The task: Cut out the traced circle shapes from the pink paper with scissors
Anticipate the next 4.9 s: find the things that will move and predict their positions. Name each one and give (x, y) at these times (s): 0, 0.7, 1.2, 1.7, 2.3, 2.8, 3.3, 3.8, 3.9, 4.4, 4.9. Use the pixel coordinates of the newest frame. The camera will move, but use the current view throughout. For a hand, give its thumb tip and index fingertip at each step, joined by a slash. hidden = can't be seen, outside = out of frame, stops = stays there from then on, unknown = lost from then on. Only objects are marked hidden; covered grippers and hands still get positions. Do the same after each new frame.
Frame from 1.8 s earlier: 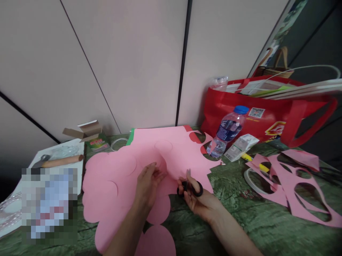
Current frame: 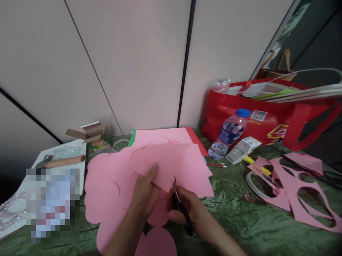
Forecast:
black-handled scissors: (179, 201) (182, 198) (187, 195) (190, 192) (191, 192) stops
left hand: (157, 163)/(159, 160) (169, 172)/(166, 186) (175, 177)/(171, 191) (179, 179)/(174, 184) (173, 177)/(169, 172) (174, 178)/(170, 178) (175, 178)/(173, 181) (175, 179)/(171, 184) (175, 178)/(172, 185) (176, 179)/(171, 185) (177, 179)/(174, 190)
right hand: (165, 221)/(168, 207) (169, 209)/(170, 201) (175, 205)/(172, 190) (174, 204)/(179, 184) (175, 199)/(175, 179) (174, 200)/(173, 180) (174, 199)/(174, 186) (174, 200)/(176, 183) stops

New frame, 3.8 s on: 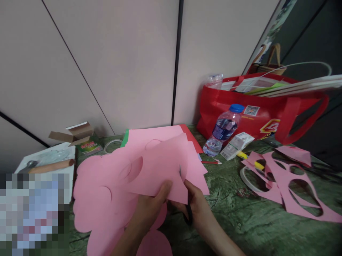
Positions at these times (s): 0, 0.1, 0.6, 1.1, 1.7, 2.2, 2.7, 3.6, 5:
left hand: (168, 181)/(164, 187) (168, 180)/(165, 187) (169, 181)/(164, 188) (170, 181)/(167, 193) (171, 181)/(165, 195) (171, 181)/(167, 194) (169, 181)/(163, 193) (170, 183)/(165, 187) (168, 179)/(161, 179)
right hand: (166, 205)/(169, 186) (166, 203)/(169, 184) (166, 203)/(167, 184) (166, 203)/(168, 184) (168, 204)/(168, 186) (167, 201)/(166, 185) (165, 201)/(166, 188) (170, 194)/(168, 184) (166, 196)/(174, 194)

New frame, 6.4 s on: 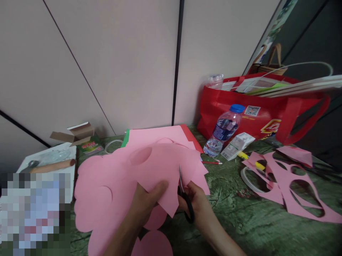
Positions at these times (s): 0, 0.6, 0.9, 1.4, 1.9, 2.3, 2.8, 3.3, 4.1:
right hand: (167, 198)/(174, 190) (167, 195)/(169, 184) (168, 197)/(169, 185) (167, 197)/(173, 189) (168, 195)/(173, 183) (168, 196)/(174, 186) (167, 197)/(178, 191) stops

